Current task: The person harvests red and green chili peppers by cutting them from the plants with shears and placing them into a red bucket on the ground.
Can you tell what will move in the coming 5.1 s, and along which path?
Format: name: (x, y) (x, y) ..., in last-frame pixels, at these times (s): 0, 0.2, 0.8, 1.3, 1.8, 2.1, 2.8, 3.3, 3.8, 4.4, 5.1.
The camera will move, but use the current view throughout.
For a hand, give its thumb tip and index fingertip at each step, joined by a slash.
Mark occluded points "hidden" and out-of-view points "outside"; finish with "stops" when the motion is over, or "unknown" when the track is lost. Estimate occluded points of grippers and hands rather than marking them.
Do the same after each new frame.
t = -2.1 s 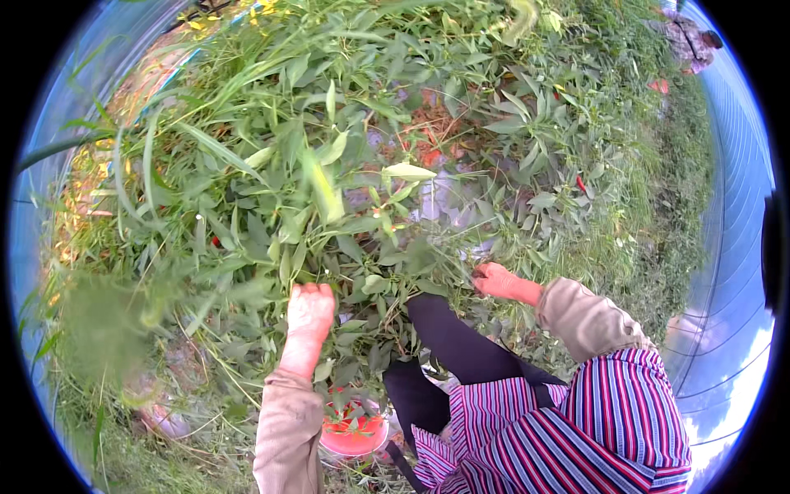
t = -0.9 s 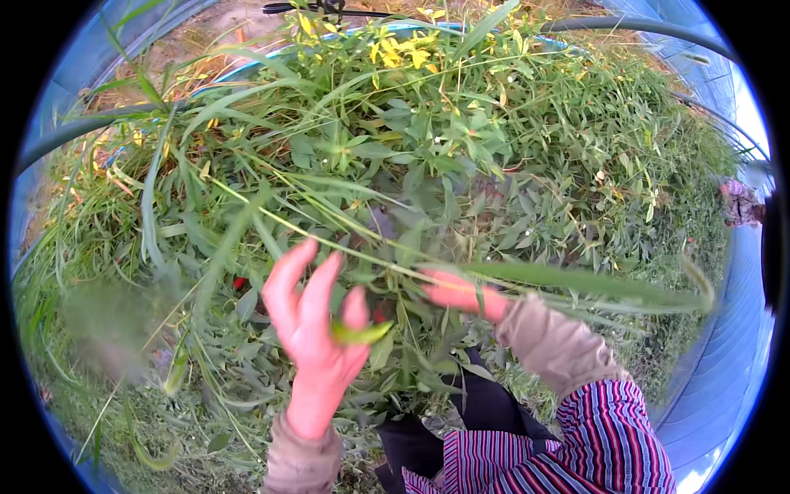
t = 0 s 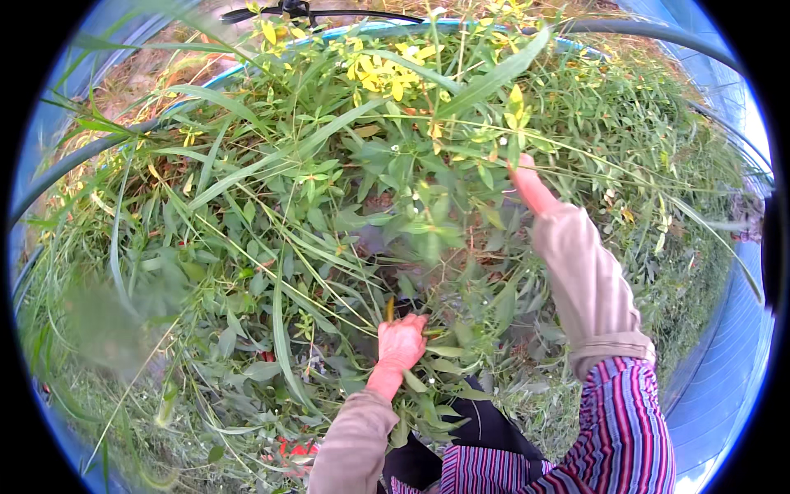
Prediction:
green chili pepper: (390, 310) (387, 312) (379, 412) hidden hidden hidden (352, 324) (342, 311) (453, 347) (412, 457) (333, 383)
curved red chili pepper: hidden hidden hidden hidden (430, 324) (415, 316) (407, 327) (438, 351) (443, 362) (452, 372) (455, 375)
bunch of yellow-leaved weeds: (393, 74) (390, 74) (327, 250) (342, 276) (261, 130) (289, 184) (337, 248) stops
left hand: (422, 340)/(424, 322) (418, 344)/(421, 324) (384, 387)/(381, 375) (456, 276)/(456, 251) (221, 230)/(217, 228) (285, 269)/(296, 250) (317, 359)/(325, 342) (336, 316)/(335, 297) (428, 335)/(455, 314) (410, 449)/(408, 437) (386, 397)/(389, 387)
right hand: (495, 161)/(497, 162) (433, 184)/(437, 181) (446, 319)/(435, 296) (451, 337)/(443, 319) (440, 342)/(434, 320) (442, 339)/(434, 316) (439, 339)/(436, 328) (460, 346)/(467, 329) (456, 354)/(464, 339) (449, 359)/(461, 347) (454, 358)/(464, 346)

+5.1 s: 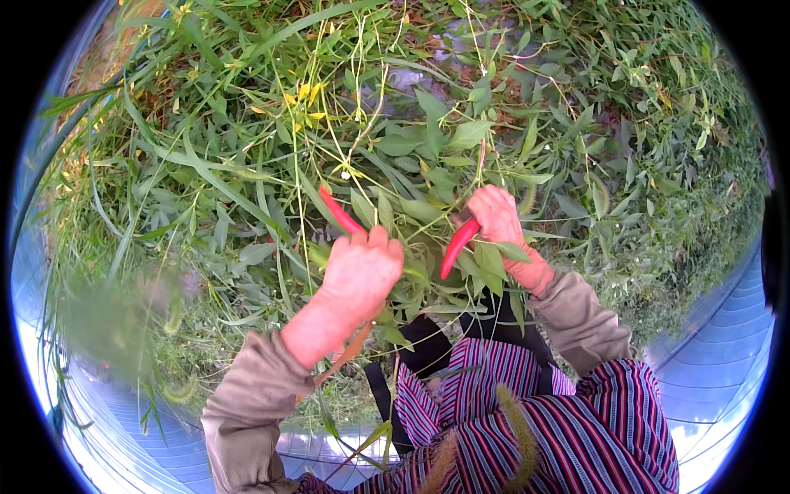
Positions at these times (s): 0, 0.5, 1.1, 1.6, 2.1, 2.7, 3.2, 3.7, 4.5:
green chili pepper: (318, 256) (288, 268) (380, 303) (378, 337) (414, 365) (382, 331) (343, 343) (350, 344) hidden
curved red chili pepper: (458, 245) (466, 246) (477, 256) (382, 266) (410, 227) (403, 262) (415, 296) (446, 170) (443, 320)
red chili pepper: (341, 212) (341, 212) hidden hidden hidden hidden (375, 356) (379, 354) hidden
left hand: (377, 269)/(379, 256) (334, 264)/(330, 242) (378, 317)/(364, 300) (452, 325)/(436, 313) (421, 361)/(400, 352) (390, 334)/(373, 327) (350, 340)/(349, 332) (352, 341)/(353, 339) (463, 312)/(447, 289)
right hand: (457, 224)/(468, 210) (463, 223)/(474, 213) (476, 232)/(489, 227) (398, 237)/(407, 219) (428, 217)/(418, 202) (442, 245)/(443, 238) (456, 274)/(456, 252) (466, 167)/(475, 163) (489, 276)/(480, 231)

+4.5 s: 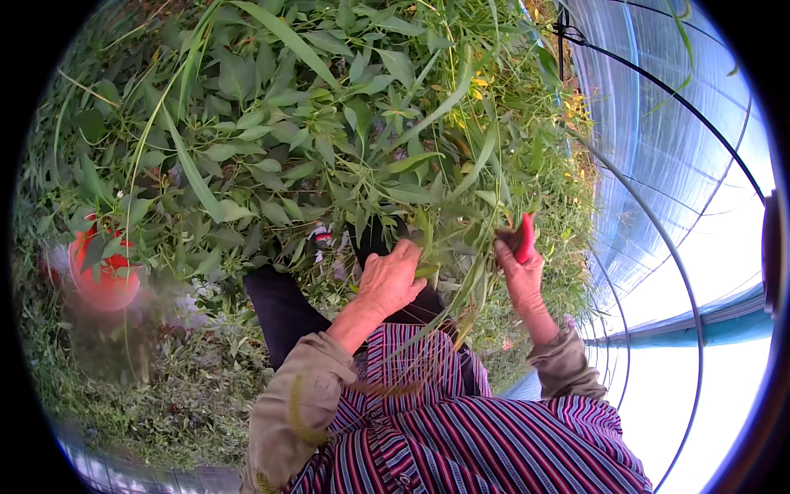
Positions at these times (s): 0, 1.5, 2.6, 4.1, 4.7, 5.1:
green chili pepper: hidden (315, 240) (98, 285) hidden hidden hidden
curved red chili pepper: (525, 237) (467, 150) (77, 280) hidden hidden hidden
left hand: (420, 281)/(413, 255) (345, 239)/(347, 243) (102, 336)/(114, 337) (404, 185)/(405, 169) (375, 186)/(371, 178) (391, 209)/(388, 204)
right hand: (498, 244)/(514, 214) (448, 178)/(451, 178) (127, 336)/(137, 320) (464, 179)/(467, 160) (471, 161)/(468, 162) (431, 156)/(432, 145)

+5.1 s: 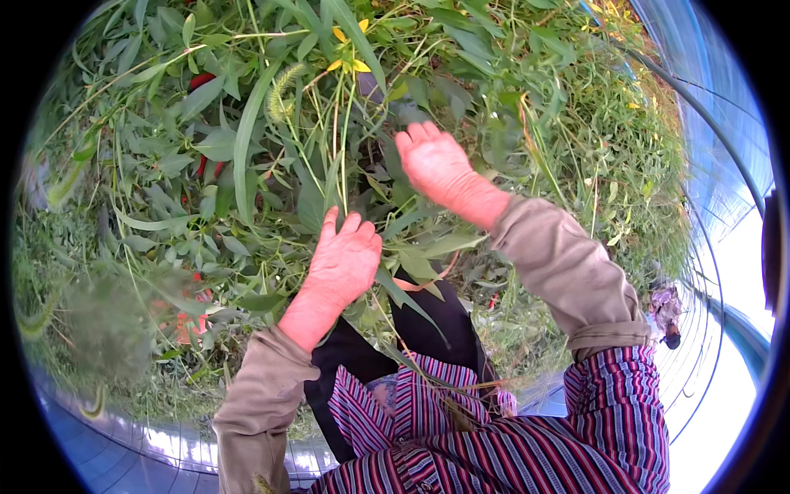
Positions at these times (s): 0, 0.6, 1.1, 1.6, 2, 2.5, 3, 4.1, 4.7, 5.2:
orange-brown chili pepper: (444, 147) (444, 142) (346, 231) (356, 172) (364, 131) (236, 184) (270, 225) (390, 203) (220, 182) (265, 163)
short red chili pepper: hidden (203, 166) (203, 166) (203, 166) (203, 166) (204, 219) (211, 276) (305, 251) (195, 212) (233, 203)
long red chili pepper: (201, 82) (201, 82) (201, 82) hidden hidden hidden hidden hidden (212, 177) (229, 185)
left hand: (369, 255)/(369, 246) (369, 261)/(370, 247) (412, 247)/(413, 230) (271, 189)/(250, 163) (263, 240)/(234, 223) (282, 254)/(254, 234) (252, 295)/(229, 285) (175, 195)/(151, 183) (327, 259)/(297, 226) (341, 270)/(311, 240)
right hand: (420, 160)/(415, 145) (429, 160)/(430, 157) (331, 229)/(326, 204) (431, 167)/(424, 154) (335, 157)/(337, 138) (218, 210)/(232, 191) (231, 270)/(230, 260) (336, 249)/(342, 242) (224, 206)/(229, 193) (253, 209)/(253, 184)

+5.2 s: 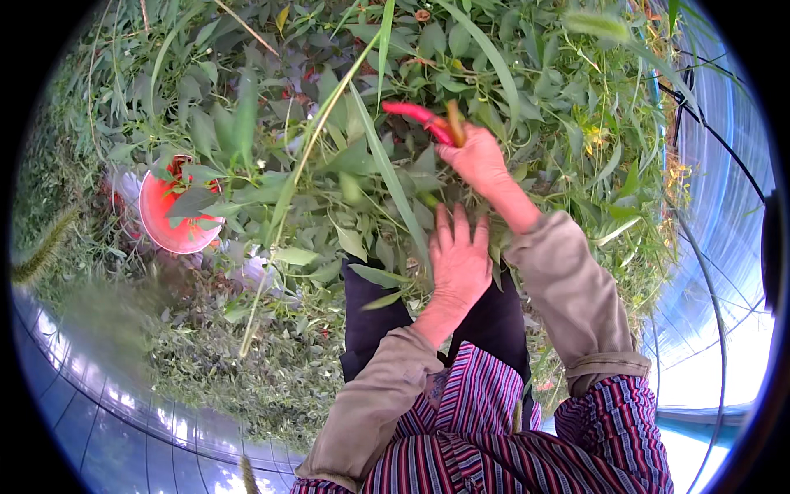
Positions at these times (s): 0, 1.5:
orange-brown chili pepper: (456, 123) (447, 108)
left hand: (483, 253)/(479, 213) (453, 257)/(455, 231)
right hand: (437, 151)/(444, 131) (449, 132)/(465, 118)

